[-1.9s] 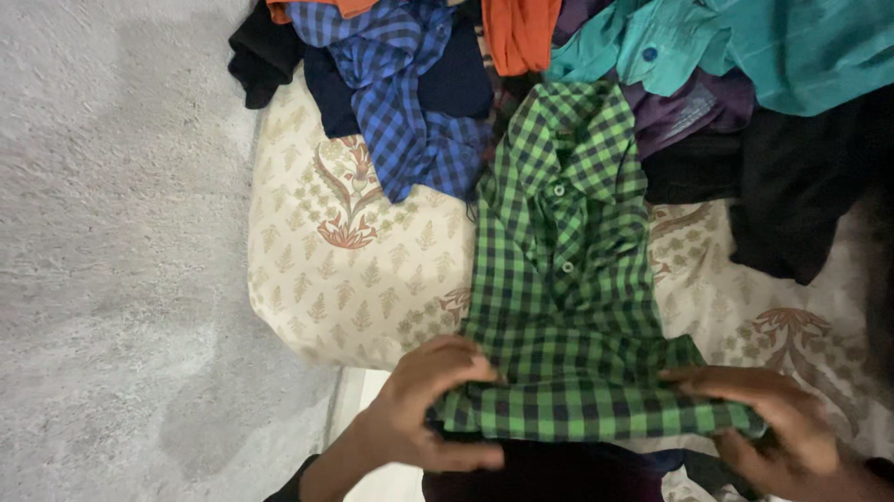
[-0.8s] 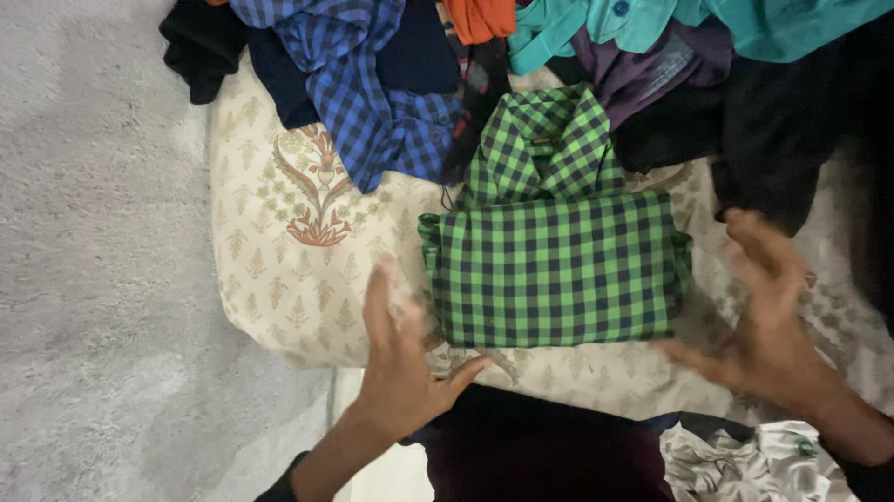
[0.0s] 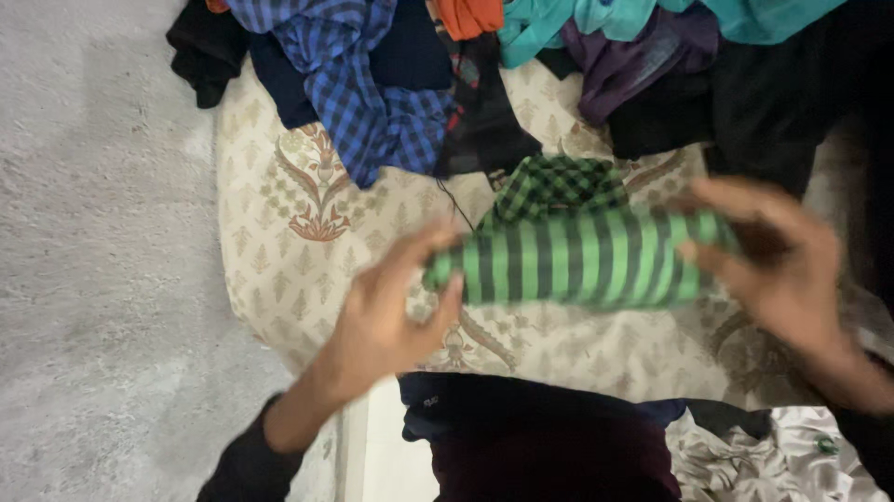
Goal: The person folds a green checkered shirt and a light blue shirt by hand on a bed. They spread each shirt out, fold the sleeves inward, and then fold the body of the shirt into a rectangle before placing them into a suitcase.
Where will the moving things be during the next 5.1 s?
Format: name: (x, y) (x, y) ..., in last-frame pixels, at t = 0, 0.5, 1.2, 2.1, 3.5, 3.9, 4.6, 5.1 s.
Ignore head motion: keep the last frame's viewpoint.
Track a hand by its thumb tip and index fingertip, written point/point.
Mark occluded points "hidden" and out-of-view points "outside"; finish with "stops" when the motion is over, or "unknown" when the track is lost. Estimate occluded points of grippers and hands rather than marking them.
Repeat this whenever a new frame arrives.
green checkered shirt: (576, 251) (587, 200) (598, 184) (592, 159) outside outside outside outside
left hand: (457, 275)/(451, 217) (515, 185)/(483, 107) (560, 276)/(620, 198) (541, 193)/(585, 139) outside outside outside outside
right hand: (683, 256)/(689, 201) (662, 214)/(717, 127) (607, 278)/(599, 189) (603, 237)/(617, 139) outside outside outside outside

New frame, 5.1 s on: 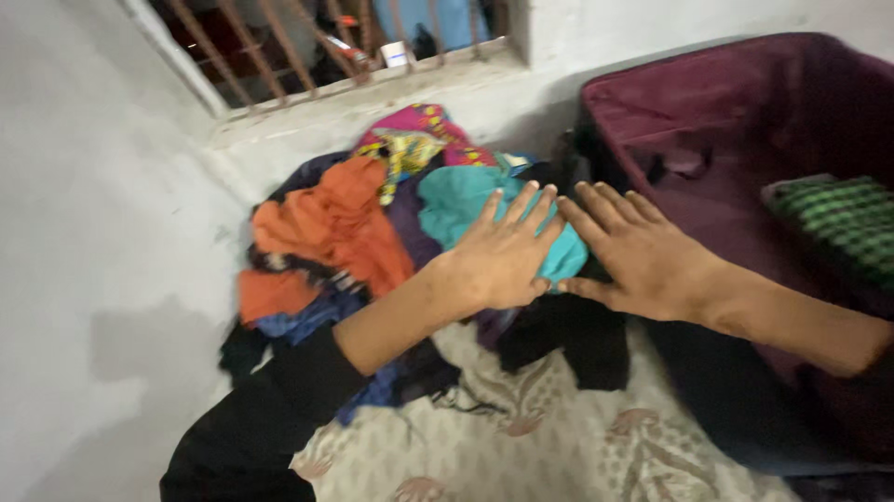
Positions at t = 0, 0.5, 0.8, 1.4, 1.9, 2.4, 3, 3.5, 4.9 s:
left hand: (542, 288)/(558, 208) (386, 331)/(368, 260) (381, 347)/(370, 293) (405, 369)/(396, 327) (408, 363)/(399, 323) (408, 366)/(402, 329) (409, 372)/(403, 336) (408, 372)/(404, 334) (426, 308)/(405, 255)
right hand: (563, 286)/(561, 193) (397, 335)/(377, 252) (396, 346)/(382, 277) (412, 363)/(400, 314) (415, 358)/(404, 315) (409, 361)/(403, 321) (410, 369)/(403, 329) (410, 367)/(403, 326) (460, 265)/(472, 204)

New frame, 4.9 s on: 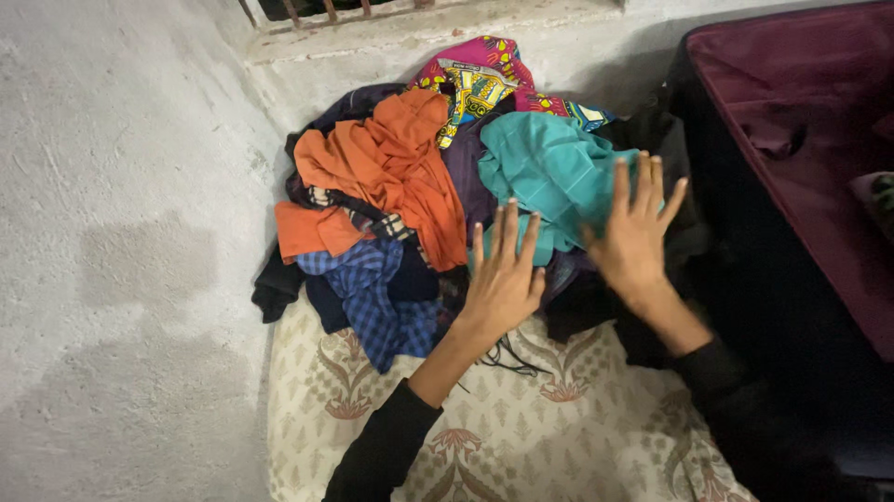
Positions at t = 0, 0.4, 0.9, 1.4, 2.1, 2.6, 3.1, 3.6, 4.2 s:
light blue (teal) button-up shirt: (559, 174) (543, 206) (574, 310) (552, 371) (544, 369) (550, 375) (555, 387) (559, 380) (542, 387)
left hand: (542, 271)/(532, 213) (572, 288)/(548, 213) (552, 306)/(533, 258) (527, 302)/(549, 291) (444, 339)/(457, 330) (464, 368)/(443, 310) (416, 357)/(422, 343) (499, 406)/(493, 366) (443, 393)/(459, 350)
right hand: (581, 228)/(619, 163) (569, 287)/(569, 266) (616, 287)/(589, 238) (563, 336)/(566, 259) (597, 314)/(587, 297) (579, 348)/(580, 314) (638, 365)/(622, 344) (643, 400)/(621, 347) (633, 362)/(656, 360)

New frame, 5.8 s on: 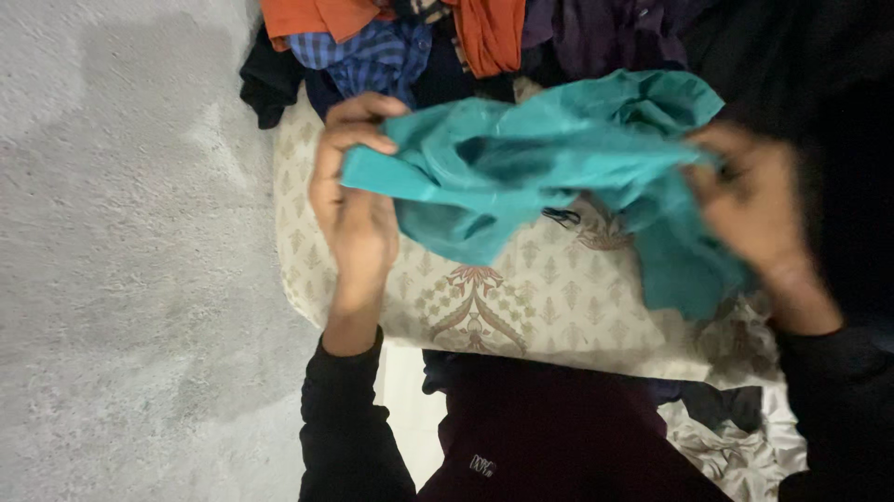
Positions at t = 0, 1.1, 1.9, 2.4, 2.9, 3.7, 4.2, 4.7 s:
light blue (teal) button-up shirt: (545, 160) (487, 155) (596, 232) (561, 213) (566, 206) (525, 195) (547, 196) (529, 116)
left hand: (385, 164)/(396, 150) (309, 109)/(323, 90) (392, 221)/(406, 192) (385, 156)/(393, 148) (448, 192)/(418, 113) (337, 85)/(352, 77) (389, 128)/(372, 102) (374, 6)/outside
right hand: (682, 179)/(676, 160) (557, 3)/(542, 2) (788, 109)/(766, 112) (694, 61)/(711, 57) (720, 115)/(715, 103) outside (626, 118)/(631, 65) outside

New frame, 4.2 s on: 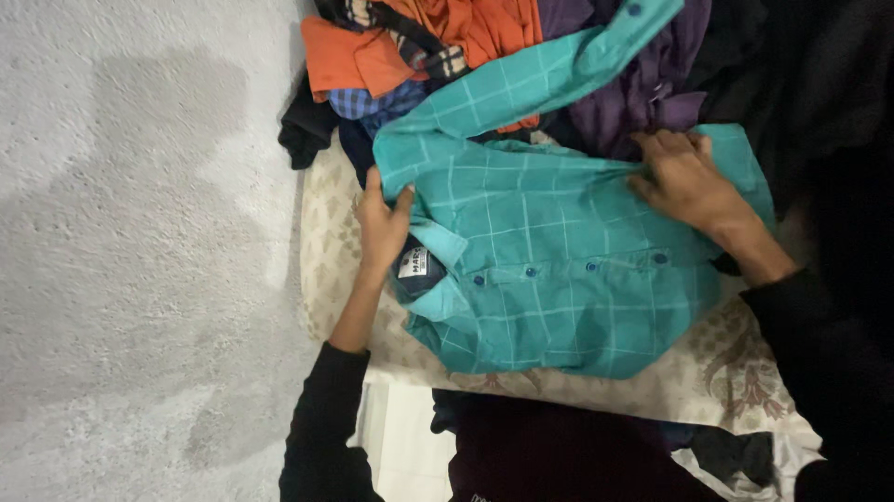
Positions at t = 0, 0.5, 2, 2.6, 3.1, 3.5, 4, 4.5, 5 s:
light blue (teal) button-up shirt: (559, 251) (542, 180) (549, 181) (566, 179) (554, 185) (560, 230) (579, 223) (556, 220) (567, 244)
left hand: (411, 186)/(395, 163) (402, 82)/(358, 45) (417, 270)/(388, 215) (445, 293)/(414, 206) (483, 339)/(398, 255) (542, 390)/(541, 346) (549, 373)/(534, 309) (378, 326)/(395, 319) (389, 373)/(405, 366)
right hand: (631, 181)/(634, 135) (657, 70)/(662, 24) (570, 214)/(576, 205) (507, 277)/(513, 254) (560, 231)/(567, 235) (644, 389)/(616, 279) (691, 304)/(694, 253) (649, 266)/(681, 226) (796, 293)/(810, 268)

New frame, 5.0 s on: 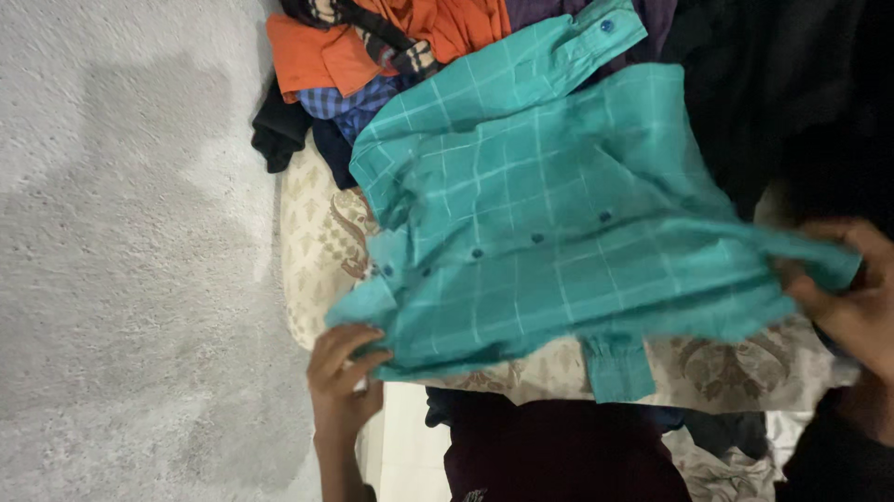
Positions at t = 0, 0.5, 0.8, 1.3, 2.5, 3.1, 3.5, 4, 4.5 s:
light blue (teal) button-up shirt: (538, 223) (541, 247) (542, 234) (534, 234) (530, 237) (532, 243) (542, 242) (533, 251) (530, 249)
left hand: (370, 360)/(385, 351) (404, 267)/(413, 220) (388, 170)/(356, 129) (359, 170)/(351, 155) (406, 210)/(404, 175) (386, 229)/(379, 182) (338, 188)/(344, 171) (377, 182)/(380, 141) (395, 169)/(390, 150)
right hand: (767, 261)/(779, 236) (679, 150)/(717, 103) (677, 76)/(689, 77) (695, 88)/(717, 60) (687, 10)/outside (693, 111)/(684, 91) (652, 208)/(652, 154) (673, 167)/(667, 154) (682, 148)/(683, 128)

